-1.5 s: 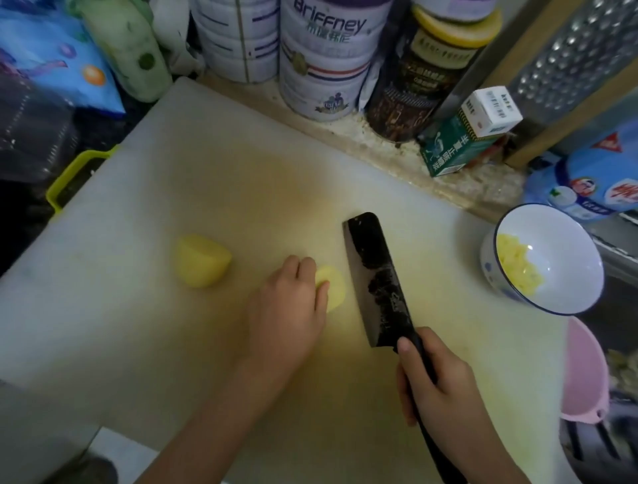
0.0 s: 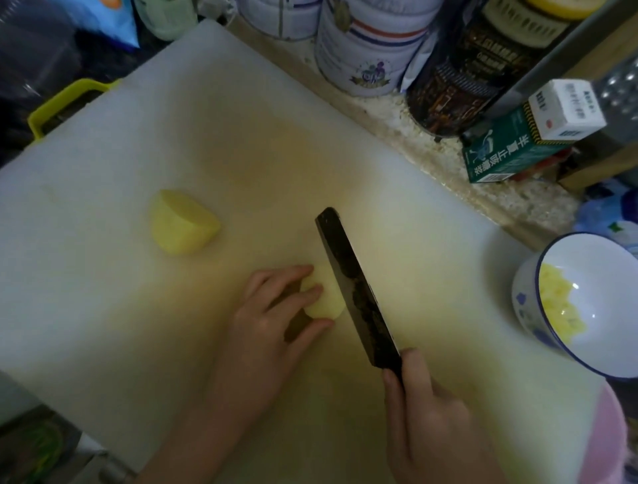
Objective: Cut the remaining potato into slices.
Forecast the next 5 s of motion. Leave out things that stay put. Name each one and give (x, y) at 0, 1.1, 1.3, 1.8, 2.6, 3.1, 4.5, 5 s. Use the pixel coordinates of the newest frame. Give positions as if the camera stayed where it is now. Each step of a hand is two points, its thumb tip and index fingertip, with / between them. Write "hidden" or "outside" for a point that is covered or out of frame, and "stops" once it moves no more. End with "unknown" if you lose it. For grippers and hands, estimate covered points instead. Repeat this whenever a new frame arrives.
black-handled kitchen knife: (372, 326) (336, 269) (369, 258) (366, 318) (365, 339) (348, 265) (341, 318) (334, 320)
potato slices (cut into strips and cubes): (324, 295) (322, 294) (328, 290) (323, 294) (322, 293) (325, 293) (310, 300) (319, 296)
left hand: (329, 323)/(320, 288) (318, 317)/(312, 293) (319, 320)/(312, 292) (312, 317)/(310, 300) (313, 313)/(311, 301) (312, 312)/(308, 301) (299, 310)/(299, 297) (299, 306)/(296, 306)
right hand: (387, 355)/(388, 371) (343, 298)/(349, 308) (373, 285)/(384, 304) (373, 351)/(380, 367) (369, 385)/(376, 388) (355, 294)/(364, 308) (352, 363)/(357, 378) (340, 362)/(352, 367)

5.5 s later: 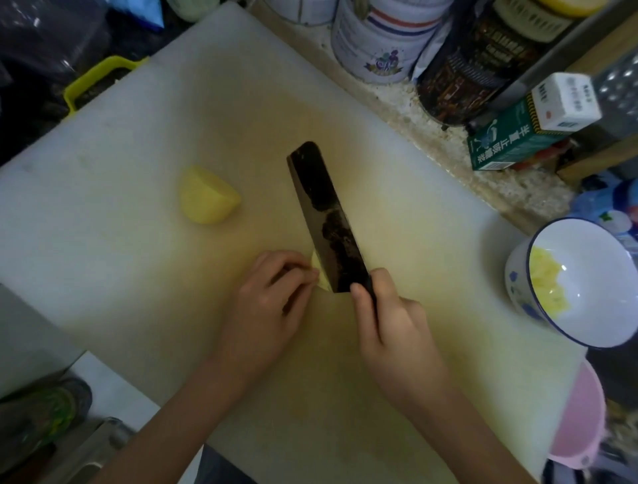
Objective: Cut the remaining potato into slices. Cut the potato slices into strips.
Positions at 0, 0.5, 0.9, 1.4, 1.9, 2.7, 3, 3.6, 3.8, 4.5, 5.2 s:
black-handled kitchen knife: (343, 259) (344, 273) (381, 306) (415, 317) (369, 319) (356, 310) (332, 324) (333, 329) (327, 328) (386, 285) (333, 301)
potato slices (cut into strips and cubes): (321, 273) (339, 275) (337, 269) (334, 264) (333, 267) (336, 271) (335, 274) (340, 280) (339, 280) (338, 276) (332, 275)
left hand: (309, 276)/(306, 275) (297, 238)/(298, 222) (375, 273)/(359, 270) (319, 288)/(333, 244) (313, 272)/(361, 251) (324, 278)/(348, 247) (313, 295)/(351, 256) (317, 283)/(338, 271) (318, 282)/(337, 273) (320, 281)/(334, 266) (314, 276)/(324, 273)
right hand: (351, 287)/(360, 298) (358, 328)/(368, 309) (394, 365)/(411, 333) (408, 369)/(424, 359) (342, 357)/(348, 352) (339, 341)/(329, 338) (306, 355)/(313, 341) (300, 360)/(313, 344) (296, 357)/(309, 343) (367, 300)/(359, 308) (299, 326)/(300, 334)

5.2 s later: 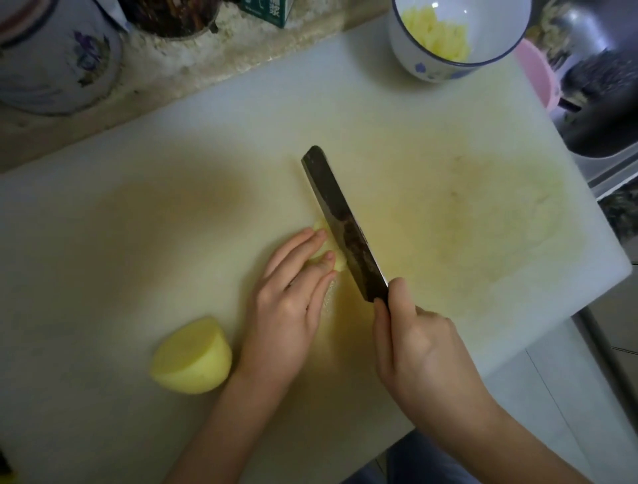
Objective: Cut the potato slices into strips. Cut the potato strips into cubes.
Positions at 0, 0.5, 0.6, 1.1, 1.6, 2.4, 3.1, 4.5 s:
black-handled kitchen knife: (363, 266) (377, 254) (375, 267) (356, 277) (362, 224) (327, 228) (336, 273) (399, 272)
potato slices (cut into strips and cubes): (332, 250) (329, 248) (328, 248) (331, 251) (328, 251) (319, 262) (341, 240) (338, 235)
left hand: (326, 269)/(326, 257) (322, 266)/(312, 243) (319, 266)/(313, 245) (314, 266)/(314, 248) (313, 268)/(311, 246) (299, 271)/(305, 254) (289, 270)/(295, 261) (323, 253)/(313, 198)
right hand: (372, 312)/(382, 316) (388, 291)/(400, 308) (386, 307)/(398, 320) (365, 328)/(372, 330) (367, 247)/(380, 272) (335, 256)/(343, 266) (349, 312)/(358, 320) (410, 286)/(408, 309)

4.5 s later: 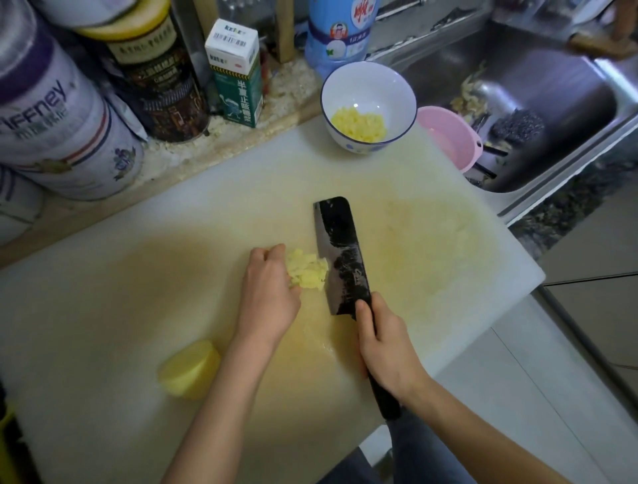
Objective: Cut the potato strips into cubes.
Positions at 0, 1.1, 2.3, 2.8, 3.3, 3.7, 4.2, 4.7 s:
black-handled kitchen knife: (349, 290) (329, 286) (443, 91) (453, 73) (452, 80) (453, 97) (420, 184) (353, 271)
potato slices (cut into strips and cubes): (306, 268) hidden (375, 124) (364, 126) stops
left hand: (293, 283)/(283, 242) (304, 249)/(294, 229) (367, 110)/(358, 97) (358, 115)/(347, 70) (378, 124)/(366, 120) (363, 140)/(361, 116) (310, 260)/(286, 250) (290, 300)/(256, 281)
right hand: (357, 300)/(359, 319) (332, 302)/(332, 324) (453, 99)/(470, 115) (465, 84)/(485, 102) (467, 88)/(484, 107) (468, 105)/(490, 121) (437, 189)/(463, 205) (366, 272)/(377, 287)

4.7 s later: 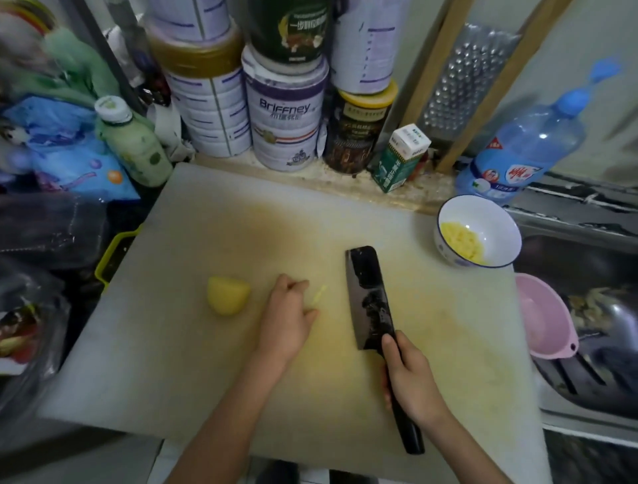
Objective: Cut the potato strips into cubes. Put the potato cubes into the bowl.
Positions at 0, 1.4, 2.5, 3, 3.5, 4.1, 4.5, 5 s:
black-handled kitchen knife: (375, 327) (540, 271) (502, 263) (341, 275) (258, 288) (262, 295) (262, 302) (266, 306)
peeled potato half: (228, 295) (228, 295) (228, 295) (228, 295) (226, 292) (247, 298) stops
left hand: (316, 310)/(306, 280) (505, 222)/(498, 208) (400, 280)/(386, 277) (246, 303)/(187, 288) (248, 300)/(214, 279) (255, 311)/(236, 286) (253, 310)/(234, 286) (257, 311)/(239, 289)
right hand: (384, 335)/(383, 355) (537, 280)/(551, 302) (512, 274)/(518, 292) (357, 286)/(368, 310) (274, 303)/(274, 309) (278, 318)/(273, 322) (274, 321)/(273, 325) (269, 318)/(285, 327)

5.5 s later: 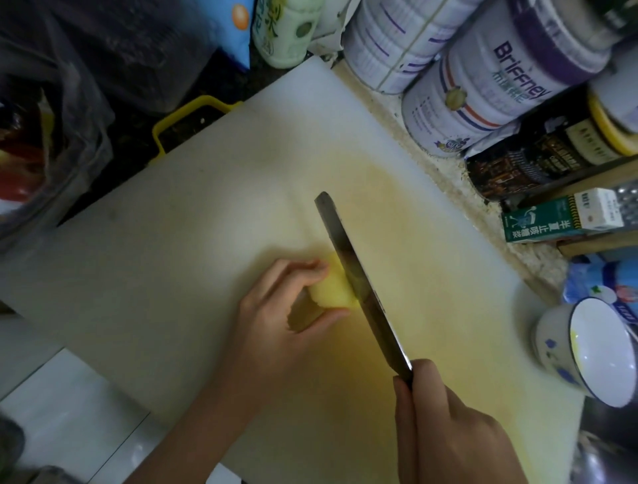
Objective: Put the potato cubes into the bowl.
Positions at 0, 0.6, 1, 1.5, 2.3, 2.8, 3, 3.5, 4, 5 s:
black-handled kitchen knife: (385, 331) (376, 320) (354, 291) (408, 319) (384, 328) (381, 318) (380, 312) (357, 280) (404, 316) (432, 316)
left hand: (346, 306)/(326, 271) (343, 304)/(324, 272) (345, 303)/(324, 267) (347, 307)/(331, 263) (347, 306)/(325, 273) (343, 304)/(323, 278) (345, 303)/(325, 278) (342, 295)/(323, 270) (345, 300)/(328, 259) (352, 309)/(341, 250)
right hand: (405, 364)/(411, 385) (387, 366)/(401, 379) (366, 344)/(374, 343) (425, 371)/(420, 376) (405, 369)/(410, 386) (398, 372)/(413, 380) (395, 361)/(407, 371) (370, 325)/(377, 322) (427, 359)/(421, 362) (443, 359)/(448, 367)

